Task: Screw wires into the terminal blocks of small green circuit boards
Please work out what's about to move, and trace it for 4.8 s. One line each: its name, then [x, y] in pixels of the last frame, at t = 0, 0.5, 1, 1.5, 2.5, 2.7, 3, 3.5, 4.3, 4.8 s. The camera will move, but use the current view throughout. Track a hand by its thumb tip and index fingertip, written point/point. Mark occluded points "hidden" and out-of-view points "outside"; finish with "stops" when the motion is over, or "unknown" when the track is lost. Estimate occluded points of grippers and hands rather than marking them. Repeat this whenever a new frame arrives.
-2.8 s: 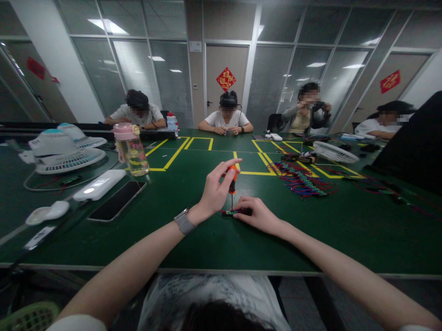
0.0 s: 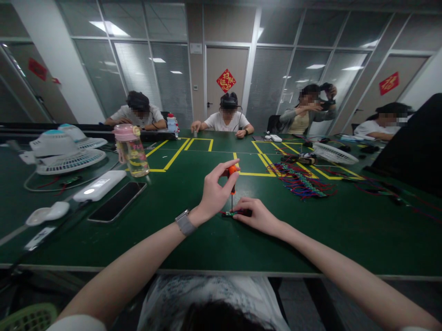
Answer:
left hand: [237, 174]/[240, 161] [239, 174]/[240, 165] [238, 175]/[239, 168] [237, 174]/[241, 165] [233, 172]/[241, 163] [234, 172]/[239, 160] [230, 170]/[240, 161] [232, 170]/[240, 159] [227, 165]/[236, 158] [234, 169]/[241, 160]

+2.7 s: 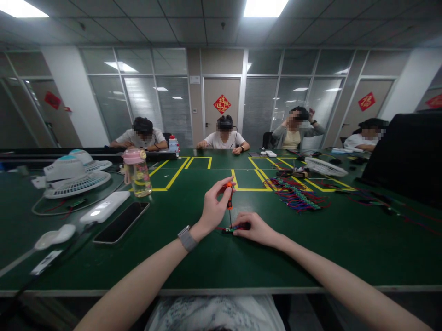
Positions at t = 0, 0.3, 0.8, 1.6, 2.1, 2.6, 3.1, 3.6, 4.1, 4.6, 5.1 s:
left hand: [231, 188]/[235, 178] [228, 186]/[236, 179] [229, 186]/[236, 176] [225, 182]/[233, 175] [230, 185]/[237, 178] [232, 187]/[234, 179] stops

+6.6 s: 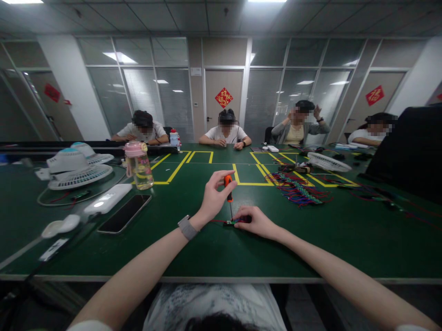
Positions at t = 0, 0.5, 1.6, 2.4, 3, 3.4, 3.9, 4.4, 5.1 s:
left hand: [234, 181]/[235, 173] [231, 178]/[232, 172] [225, 176]/[230, 165] [226, 176]/[231, 166] [231, 180]/[234, 167] [229, 179]/[236, 168] stops

